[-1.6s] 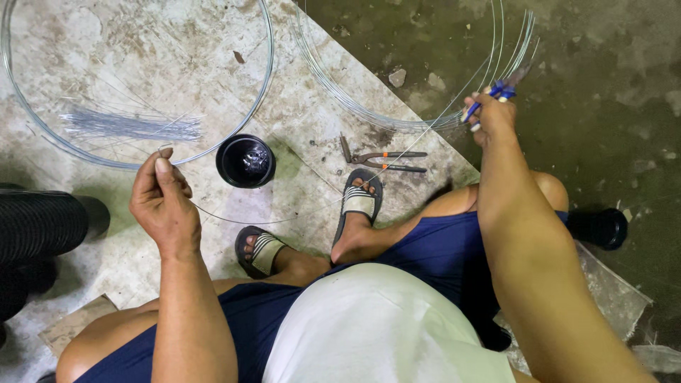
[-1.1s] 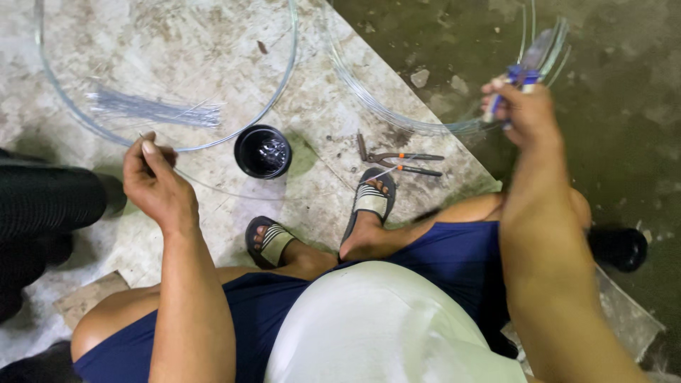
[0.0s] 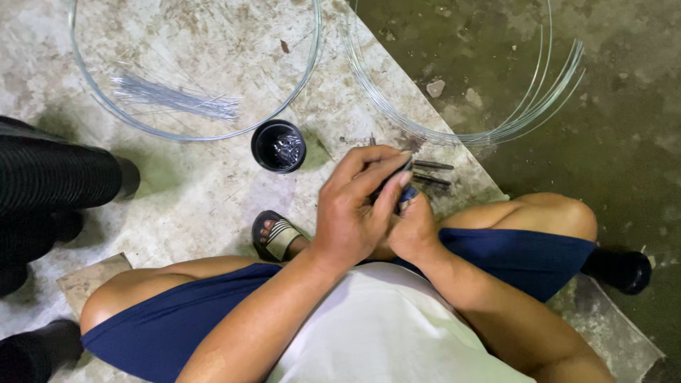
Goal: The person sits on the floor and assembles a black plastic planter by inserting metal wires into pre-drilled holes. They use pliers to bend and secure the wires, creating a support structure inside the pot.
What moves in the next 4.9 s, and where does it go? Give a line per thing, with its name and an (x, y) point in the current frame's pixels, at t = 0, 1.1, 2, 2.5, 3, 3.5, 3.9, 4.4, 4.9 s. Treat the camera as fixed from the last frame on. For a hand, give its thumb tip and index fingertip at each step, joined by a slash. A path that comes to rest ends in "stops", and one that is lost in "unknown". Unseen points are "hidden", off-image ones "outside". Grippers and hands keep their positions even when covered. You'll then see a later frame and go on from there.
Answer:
blue-handled pliers: (405, 191) (455, 181) (452, 182) (448, 180) (445, 186) (442, 222) (425, 171) (367, 192) (368, 191)
long metal wire: hidden (293, 188) (295, 189) (291, 179) (292, 184) (312, 180) (377, 81) (332, 174) (397, 180)
left hand: (408, 179)/(408, 154) (398, 192)/(402, 174) (396, 192)/(399, 176) (396, 191)/(398, 174) (398, 192)/(400, 177) (401, 220)/(398, 204) (352, 164)/(356, 156) (314, 156)/(312, 147) (344, 205)/(349, 204)
right hand: (372, 202)/(371, 185) (474, 190)/(477, 180) (476, 184)/(477, 172) (469, 190)/(472, 174) (469, 195)/(474, 185) (452, 245)/(451, 253) (429, 188)/(433, 194) (373, 204)/(376, 190) (369, 194)/(358, 194)

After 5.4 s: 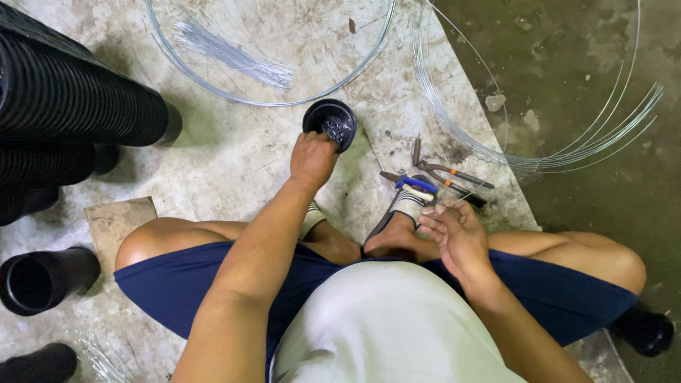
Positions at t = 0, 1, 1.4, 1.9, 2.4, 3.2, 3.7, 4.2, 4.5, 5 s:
long metal wire: (500, 160) (516, 66) (512, 52) (476, 74) (471, 76) (477, 80) (468, 81) (465, 88) (458, 104) (448, 117)
black plastic pot: (330, 124) (324, 127) (363, 179) (383, 243) (368, 241) (360, 239) (361, 234) (371, 242) (380, 242) (408, 235)
left hand: (337, 153)/(335, 151) (337, 146)/(337, 145) (359, 145)/(362, 137) (412, 184)/(420, 177) (419, 182)/(428, 173) (418, 182)/(427, 174) (431, 209)/(424, 186) (433, 210)/(427, 192) (432, 209)/(426, 193) (423, 208)/(421, 197)
right hand: (442, 207)/(443, 203) (475, 158)/(471, 145) (484, 134)/(478, 115) (459, 179)/(450, 161) (453, 182)/(445, 163) (456, 180)/(449, 164) (447, 188)/(442, 171) (444, 196)/(439, 182) (441, 197)/(436, 182) (430, 197)/(427, 190)

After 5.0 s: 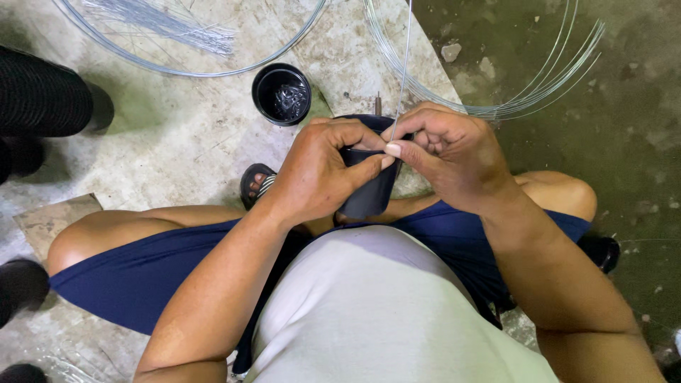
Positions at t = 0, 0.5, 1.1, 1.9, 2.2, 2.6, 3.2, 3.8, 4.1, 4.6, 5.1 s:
blue-handled pliers: (381, 146) (381, 146) (370, 139) (465, 152) (449, 165) (443, 167) (435, 169) (439, 175) (437, 179) (428, 181) (429, 177)
long metal wire: (406, 59) (387, 74) (356, 72) (405, 65) (417, 62) (414, 64) (419, 63) (355, 79) (349, 81) (327, 84) (319, 82)
black plastic pot: (367, 173) (370, 172) (363, 165) (373, 162) (368, 163) (364, 162) (366, 160) (369, 159) (373, 160) (375, 167) (378, 167)
left hand: (388, 161)/(386, 150) (379, 196)/(374, 187) (368, 201)/(359, 186) (384, 211)/(369, 191) (381, 213)/(366, 193) (378, 214)/(364, 196) (380, 216)/(366, 199) (385, 204)/(378, 189) (384, 203)/(380, 198) (376, 203)/(373, 198) (381, 204)/(376, 198)
right hand: (395, 149)/(392, 142) (420, 120)/(410, 110) (382, 147)/(384, 131) (503, 155)/(484, 141) (498, 160)/(484, 141) (490, 161)/(471, 141) (483, 160)/(459, 143) (477, 172)/(470, 148) (466, 181)/(461, 156) (474, 175)/(457, 150) (463, 163)/(470, 145)

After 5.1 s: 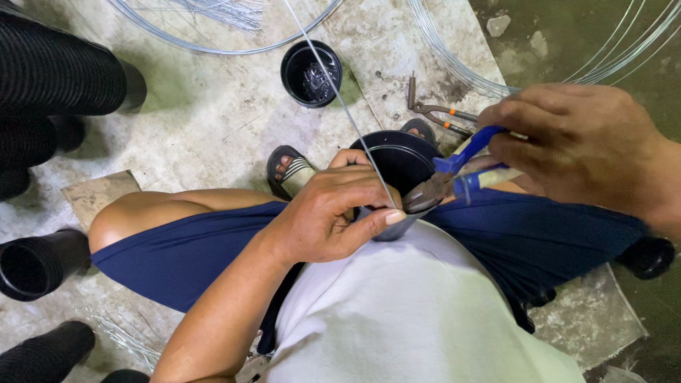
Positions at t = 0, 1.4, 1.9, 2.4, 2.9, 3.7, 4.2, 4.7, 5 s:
blue-handled pliers: (458, 179) (460, 192) (439, 200) (437, 202) (445, 199) (446, 202) (450, 205) (448, 206) (447, 194)
long metal wire: (334, 85) (418, 94) (430, 94) (432, 94) (431, 93) (422, 93) (427, 93) (416, 94) (416, 94)
black plastic pot: (397, 179) (386, 171) (379, 169) stops
left hand: (399, 219)/(394, 212) (409, 223)/(410, 213) (411, 227)/(414, 214) (410, 224)/(412, 212) (410, 220)/(408, 210) (411, 219)/(397, 213) (410, 219)/(396, 215) (410, 214)/(396, 210) (408, 214)/(399, 208)
right hand: (498, 168)/(508, 148) (535, 168)/(502, 136) (513, 172)/(483, 128) (511, 169)/(485, 130) (516, 183)/(497, 149) (509, 190)/(509, 157) (513, 197)/(521, 171) (506, 197)/(512, 162) (513, 162)/(508, 148)

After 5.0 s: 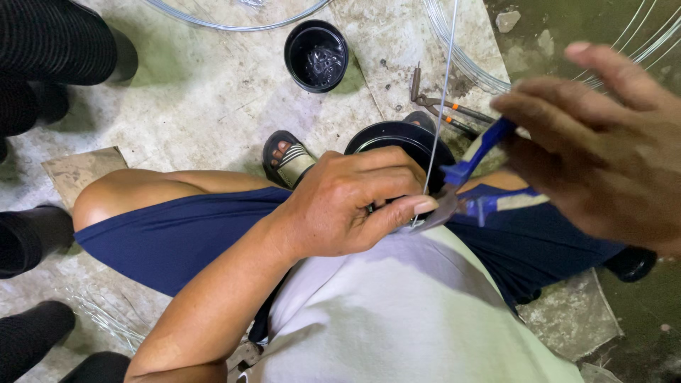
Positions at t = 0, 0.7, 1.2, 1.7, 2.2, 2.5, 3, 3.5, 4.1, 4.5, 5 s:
blue-handled pliers: (468, 189) (540, 85) (461, 78) (451, 123) stops
long metal wire: (445, 85) (446, 73) outside outside outside outside outside outside outside outside (650, 11)
black plastic pot: (401, 160) (419, 183) (402, 194) (425, 291) (275, 292) (297, 293) (216, 283) (298, 104) (332, 178) (363, 203) (372, 195)
left hand: (428, 207)/(417, 201) (423, 250)/(425, 226) (376, 315)/(374, 282) outside (68, 366)/(48, 374) (96, 358)/(111, 357) (45, 273)/(32, 304) (228, 62)/(253, 32) (308, 101)/(335, 101) (348, 145)/(373, 140) (329, 87)/(302, 57)
right hand: (525, 164)/(520, 150) (494, 112)/(496, 100) (436, 96)/(443, 105) (443, 35)/(474, 12) outside outside (485, 2)/(475, 3) (498, 76)/(477, 71) (487, 104)/(500, 64) (445, 121)/(473, 77) (436, 150)/(472, 92)

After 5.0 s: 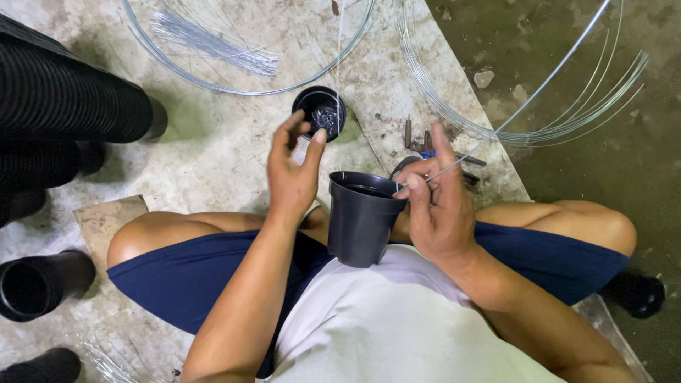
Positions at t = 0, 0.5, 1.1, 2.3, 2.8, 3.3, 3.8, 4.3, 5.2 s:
long metal wire: (564, 62) (520, 63) (539, 38) (534, 249) (515, 220) (491, 72) (561, 96) (575, 113) (327, 90)
black plastic pot: (362, 218) (367, 213) (373, 216) (386, 218) (391, 207) (387, 217) (384, 219) (382, 218) (379, 218)
left hand: (323, 129)/(301, 107) (370, 203)/(374, 182) (388, 213)/(389, 184) (405, 243)/(407, 234) (412, 255)/(410, 247) (399, 231)/(394, 226) (399, 228)/(396, 218) (382, 213)/(383, 195) (377, 207)/(384, 188)
right hand: (415, 177)/(440, 128) (413, 168)/(440, 114) (419, 185)/(426, 158) outside unknown

